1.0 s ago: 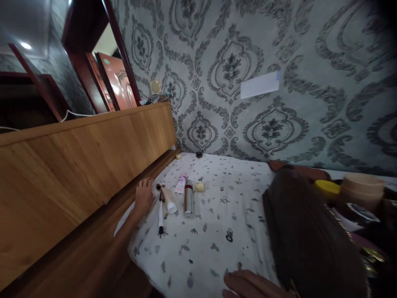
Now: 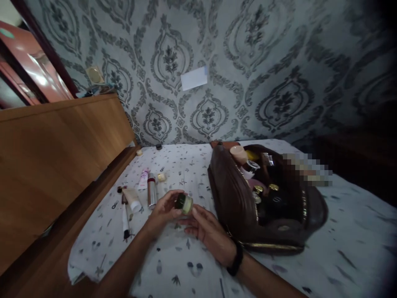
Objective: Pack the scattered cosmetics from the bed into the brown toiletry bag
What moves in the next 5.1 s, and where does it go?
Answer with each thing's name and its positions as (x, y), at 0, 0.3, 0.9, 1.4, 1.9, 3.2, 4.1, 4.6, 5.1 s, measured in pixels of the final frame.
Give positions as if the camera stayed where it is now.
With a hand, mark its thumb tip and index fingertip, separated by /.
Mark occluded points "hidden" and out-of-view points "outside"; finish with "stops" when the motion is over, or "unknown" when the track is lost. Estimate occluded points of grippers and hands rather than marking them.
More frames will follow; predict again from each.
green jar with dark lid: (184, 203) (186, 206) (187, 212) (187, 215) (187, 216) (185, 202) (271, 135) (279, 149) hidden
left hand: (182, 210)/(183, 192) (185, 214)/(184, 195) (184, 219)/(186, 197) (184, 216)/(186, 199) (184, 217)/(186, 198) (174, 196)/(176, 187) (244, 141)/(238, 130) (254, 157)/(252, 150) (253, 166)/(246, 161)
right hand: (192, 207)/(186, 205) (193, 205)/(187, 205) (197, 198)/(183, 218) (192, 205)/(184, 208) (195, 203)/(184, 213) (247, 147)/(233, 148) (259, 146)/(250, 150) (264, 144)/(253, 146) (266, 144)/(257, 146)

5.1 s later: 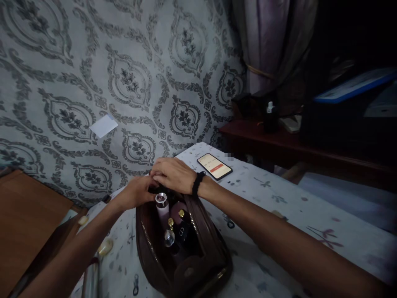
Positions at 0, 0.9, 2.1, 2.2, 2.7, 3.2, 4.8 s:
left hand: (163, 195)/(161, 190) (158, 199)/(162, 190) (112, 269)/(118, 262) (110, 279)/(117, 273) outside/(89, 285) outside/(79, 291) outside

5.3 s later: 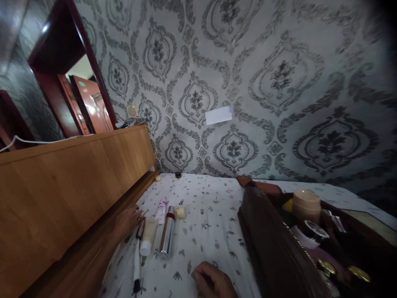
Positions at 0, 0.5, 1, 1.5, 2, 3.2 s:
small dark jar with black lid: (178, 175) (178, 175) (180, 180) (183, 188) (204, 250) (208, 255)
left hand: (140, 211)/(140, 212) (178, 180)/(176, 176) (185, 176)/(183, 173) (182, 180)/(184, 190) (206, 259)/(207, 240) (204, 263)/(200, 242)
right hand: (193, 272)/(197, 287) (205, 231)/(201, 226) (239, 173)/(237, 179) (206, 228)/(205, 235) (214, 249)/(200, 250) (216, 254)/(205, 247)

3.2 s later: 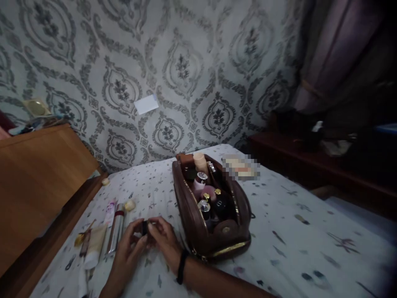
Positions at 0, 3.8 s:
left hand: (145, 235)/(143, 220) (216, 191)/(216, 182)
right hand: (148, 224)/(146, 222) (144, 266)/(141, 252)

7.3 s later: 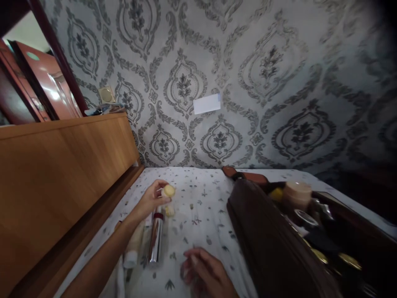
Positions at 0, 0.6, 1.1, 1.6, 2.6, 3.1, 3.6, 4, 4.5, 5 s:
small cream jar with yellow lid: (168, 192) (213, 260) (212, 262) (212, 260) (211, 261) (213, 258) (214, 255) (216, 258) (216, 262) (215, 263)
left hand: (171, 199)/(168, 186) (216, 277)/(209, 247) (216, 279)/(209, 252) (216, 275)/(207, 247) (213, 269)/(205, 245) unknown

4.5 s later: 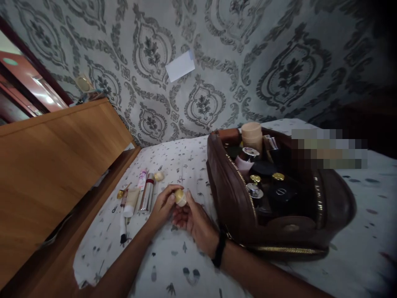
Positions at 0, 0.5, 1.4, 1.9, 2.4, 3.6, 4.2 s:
small cream jar with yellow lid: (181, 197) (180, 197) (180, 197) (180, 197) (180, 194) (297, 143) (287, 156)
left hand: (175, 194)/(183, 189) (173, 193)/(181, 189) (175, 194)/(181, 190) (176, 193)/(181, 192) (177, 190)/(177, 186) (310, 142)/(307, 136) (294, 157)/(294, 149)

